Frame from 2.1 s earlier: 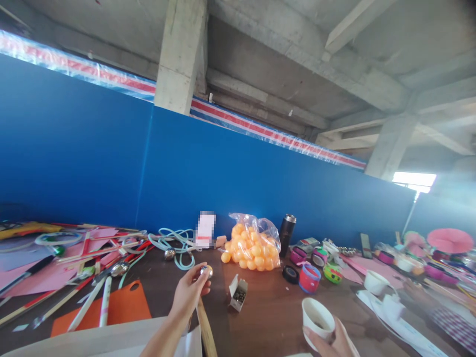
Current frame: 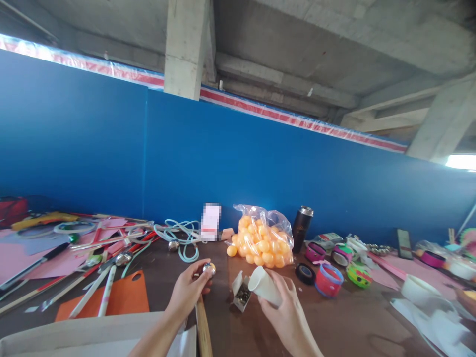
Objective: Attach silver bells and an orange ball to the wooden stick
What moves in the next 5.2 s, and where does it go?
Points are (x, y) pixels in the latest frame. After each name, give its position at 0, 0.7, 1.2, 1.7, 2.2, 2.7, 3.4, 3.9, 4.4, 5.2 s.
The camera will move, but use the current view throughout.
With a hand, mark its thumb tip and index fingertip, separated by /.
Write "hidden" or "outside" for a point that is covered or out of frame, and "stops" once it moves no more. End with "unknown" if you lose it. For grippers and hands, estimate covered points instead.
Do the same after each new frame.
white paper cup: (264, 286) (256, 285) (257, 282) (255, 283) (257, 281) (262, 277) (282, 278) (294, 276) (292, 279) (290, 283)
right hand: (268, 295)/(268, 270) (260, 295)/(266, 275) (262, 289)/(270, 265) (260, 290)/(267, 265) (262, 288)/(270, 263) (269, 283)/(274, 261) (299, 295)/(286, 271) (286, 283)/(296, 279) unknown

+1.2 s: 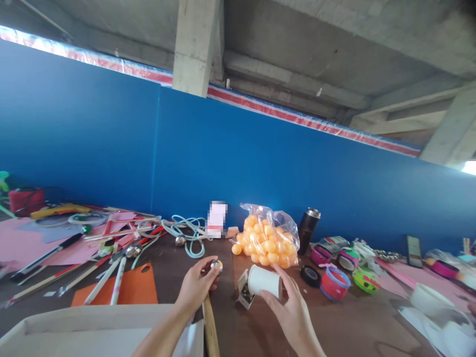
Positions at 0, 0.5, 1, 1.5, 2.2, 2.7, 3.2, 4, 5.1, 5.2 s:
white paper cup: (264, 282) (262, 282) (264, 280) (269, 277) (291, 278) (300, 278) (299, 280) (297, 284) stops
small cardboard box of tacks: (245, 292) (245, 292) (245, 292) (245, 292) (245, 292) (245, 292) (245, 292) (251, 289) (254, 287) (254, 287)
right hand: (268, 288)/(276, 265) (266, 289)/(274, 265) (268, 287)/(276, 263) (276, 283)/(280, 261) (307, 296)/(293, 272) (292, 284)/(301, 281) unknown

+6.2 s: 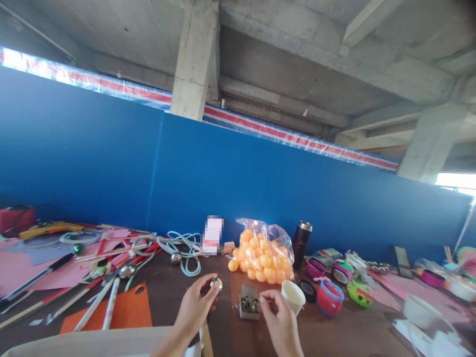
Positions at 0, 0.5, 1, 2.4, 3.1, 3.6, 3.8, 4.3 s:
orange ball covered with silver studs: (216, 284) (216, 284) (206, 275) (209, 278) (211, 280) (212, 280) stops
silver tack: (260, 296) (259, 291) (220, 273) (215, 284) (215, 285) (216, 285) stops
left hand: (221, 282)/(219, 276) (220, 281)/(218, 276) (205, 272)/(206, 265) (207, 277)/(211, 269) (210, 279)/(213, 271) (211, 280)/(213, 267) (213, 281)/(215, 267) (218, 286)/(217, 268)
right hand: (263, 298)/(262, 298) (258, 290)/(259, 293) (224, 271)/(222, 276) (220, 285)/(219, 290) (220, 285)/(219, 290) (222, 284)/(221, 289) stops

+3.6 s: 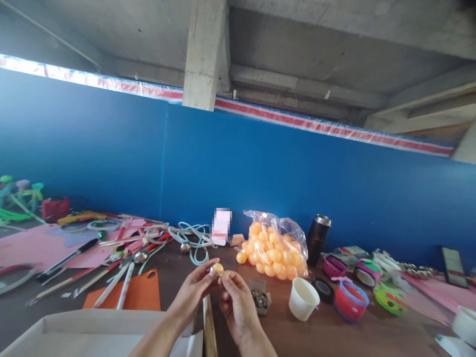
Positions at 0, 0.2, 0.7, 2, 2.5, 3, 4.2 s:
left hand: (215, 271)/(219, 258) (217, 273)/(220, 258) (221, 278)/(222, 260) (220, 280)/(223, 263) stops

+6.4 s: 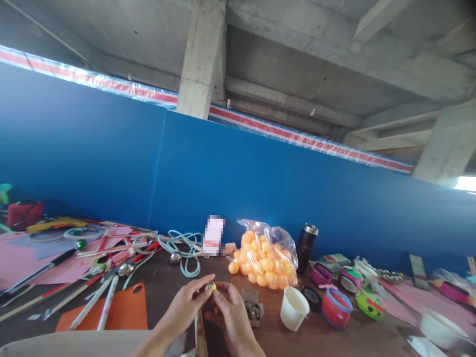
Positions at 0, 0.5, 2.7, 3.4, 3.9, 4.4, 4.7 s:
orange ball covered with silver studs: (210, 288) (194, 271) (189, 267) (190, 267) (188, 268) stops
small hammer with wooden handle: (200, 336) (198, 317) (212, 294) (208, 295) (211, 294) (216, 291) (216, 290)
left hand: (211, 289)/(216, 276) (193, 272)/(192, 264) (188, 268)/(188, 262) (188, 269)/(188, 262) (187, 270)/(186, 264) stops
right hand: (216, 287)/(215, 285) (208, 351)/(207, 340) (215, 314)/(213, 297) (212, 317)/(211, 298) (213, 316)/(213, 298) (217, 310)/(218, 296) (217, 309)/(219, 294)

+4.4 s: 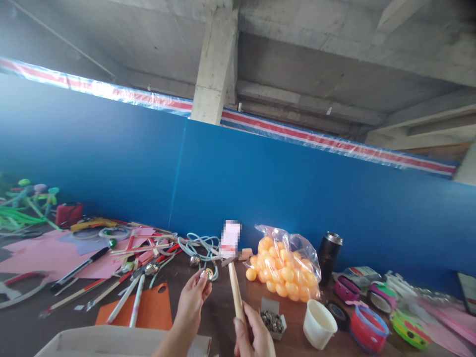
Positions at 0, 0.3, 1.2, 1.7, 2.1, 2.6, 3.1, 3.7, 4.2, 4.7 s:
small hammer with wooden handle: (237, 298) (238, 297) (233, 301) (230, 302) (228, 306) (232, 301) (230, 303) (229, 304) stops
right hand: (238, 318)/(237, 303) (238, 317)/(238, 301) (236, 321)/(234, 304) (234, 327)/(231, 306) stops

